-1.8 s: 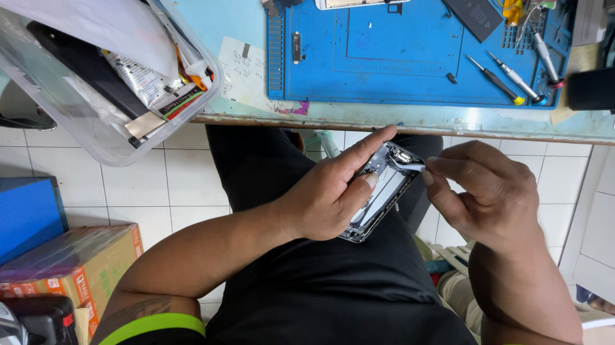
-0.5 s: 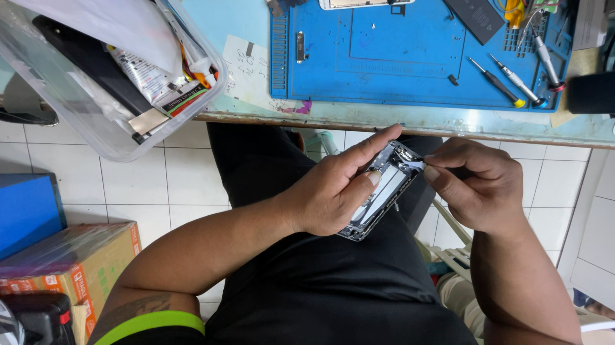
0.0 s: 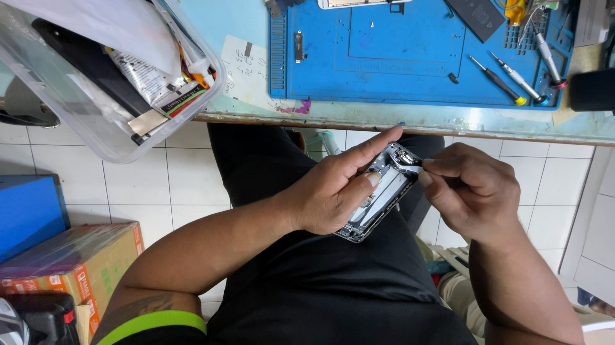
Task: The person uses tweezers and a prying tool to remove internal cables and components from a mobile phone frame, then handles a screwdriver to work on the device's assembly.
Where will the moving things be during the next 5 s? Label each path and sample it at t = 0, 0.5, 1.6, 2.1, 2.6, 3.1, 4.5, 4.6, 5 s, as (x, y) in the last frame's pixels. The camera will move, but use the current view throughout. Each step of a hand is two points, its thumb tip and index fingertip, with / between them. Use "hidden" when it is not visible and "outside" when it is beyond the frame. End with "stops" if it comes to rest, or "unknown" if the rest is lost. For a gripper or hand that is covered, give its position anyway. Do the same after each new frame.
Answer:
curved silver tweezers: (415, 170) (415, 170) (423, 173) (443, 186) (449, 184) (432, 185) stops
left hand: (373, 179)/(396, 129) (374, 178)/(397, 126) (368, 176)/(384, 121) (371, 183)/(391, 131) (367, 178)/(384, 129) (369, 175)/(382, 125) (373, 180)/(388, 130) stops
right hand: (425, 174)/(430, 170) (418, 171)/(429, 169) (430, 185)/(437, 172) (459, 196)/(446, 182) (472, 192)/(457, 179) (443, 192)/(436, 182) (421, 196)/(428, 186) (425, 197)/(430, 188) (429, 198)/(431, 189)

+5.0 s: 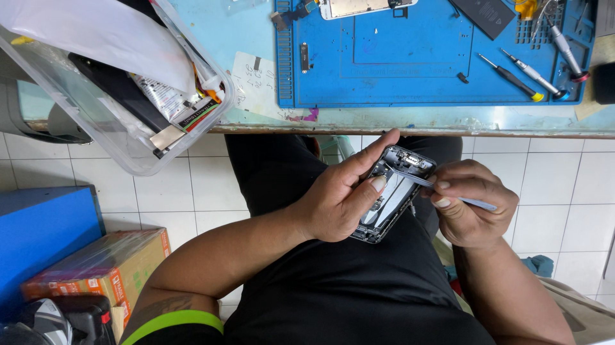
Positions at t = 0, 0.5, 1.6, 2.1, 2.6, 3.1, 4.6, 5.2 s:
opened phone frame: (390, 194) (391, 192) (390, 197) (389, 198) (389, 195) (386, 198) (387, 196) (406, 197)
curved silver tweezers: (437, 190) (438, 189) (420, 193) (421, 194) (438, 196) (413, 194) (431, 203) (415, 216)
left hand: (381, 183)/(394, 133) (376, 185)/(388, 133) (378, 188)/(393, 140) (377, 187)/(393, 140) (380, 185)/(394, 135) (374, 186)/(388, 141) (373, 187)/(388, 141) (382, 195)/(409, 185)
right hand: (436, 198)/(438, 189) (440, 196)/(444, 183) (425, 210)/(430, 201) (424, 209)/(431, 200) (436, 202)/(439, 189) (414, 209)/(421, 201) (420, 206)/(436, 196) (408, 234)/(423, 230)

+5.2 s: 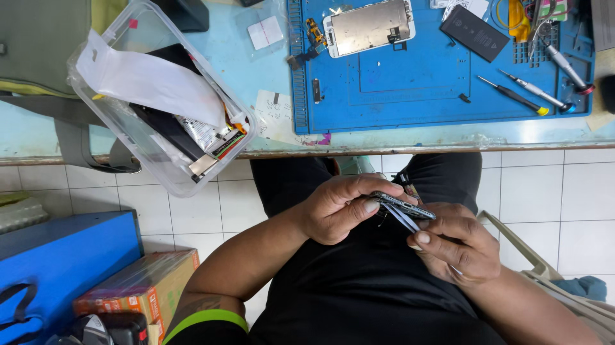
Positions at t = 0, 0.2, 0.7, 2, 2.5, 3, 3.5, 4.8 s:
opened phone frame: (396, 205) (391, 201) (385, 199) (387, 194) (391, 198) (390, 201) (389, 203) (391, 209)
curved silver tweezers: (409, 223) (425, 217) (430, 190) (427, 186) (425, 196) (411, 200) (409, 203) (409, 211)
left hand: (376, 204)/(397, 194) (378, 195)/(397, 167) (376, 182)/(387, 155) (375, 178)/(387, 146) (373, 175)/(393, 150) (373, 179)/(395, 154) (372, 181)/(393, 161) (371, 188)/(397, 165)
right hand: (405, 241)/(417, 235) (415, 227)/(425, 214) (440, 193)/(434, 186) (434, 194)/(432, 182) (425, 208)/(429, 198) (409, 214)/(418, 210) (407, 216)/(418, 214) (405, 225)/(419, 228)

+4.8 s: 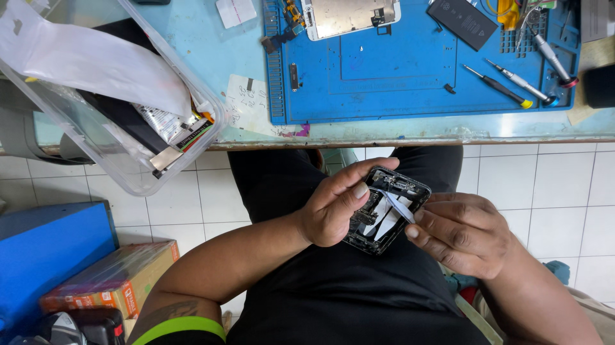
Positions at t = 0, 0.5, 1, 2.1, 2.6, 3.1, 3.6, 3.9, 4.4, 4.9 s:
opened phone frame: (386, 210) (387, 208) (388, 207) (390, 205) (392, 206) (393, 209) (393, 204) (390, 202) (392, 206) (404, 212)
curved silver tweezers: (405, 213) (405, 213) (406, 209) (446, 203) (435, 211) (413, 215) (435, 215) (449, 213) (468, 178) (419, 183)
left hand: (365, 187)/(393, 162) (363, 186)/(390, 159) (365, 184)/(388, 159) (373, 187)/(376, 164) (370, 190)/(375, 166) (372, 194)/(380, 173) (376, 188)/(379, 176) (374, 187)/(377, 173) (376, 191)/(379, 179) (388, 217)/(400, 204)
right hand: (401, 227)/(416, 231) (402, 230)/(413, 230) (404, 228)/(413, 227) (461, 210)/(455, 197) (433, 224)/(438, 212) (411, 232)/(420, 227) (433, 227)/(441, 215) (456, 227)/(462, 212) (464, 188)/(464, 177) (433, 199)/(423, 192)

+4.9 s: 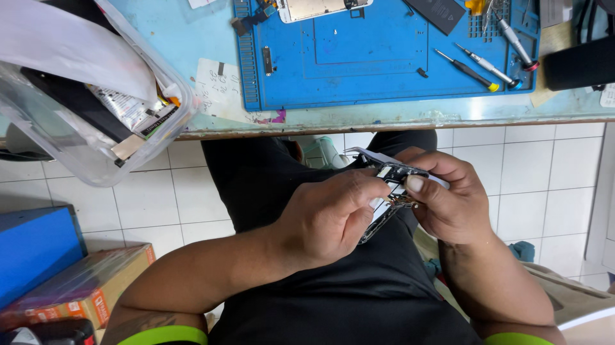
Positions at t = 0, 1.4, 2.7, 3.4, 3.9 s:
opened phone frame: (386, 196) (363, 190) (304, 144) (335, 154) (341, 160)
curved silver tweezers: (400, 167) (383, 142) (437, 110) (379, 118) (377, 134)
left hand: (371, 201)/(383, 187) (350, 176)/(358, 164) (296, 124)/(302, 112) (328, 140)/(329, 128) (330, 150)/(330, 143)
right hand: (414, 182)/(404, 175) (408, 156)/(392, 148) (444, 122)/(442, 117) (379, 148)/(377, 130) (371, 169)/(373, 146)

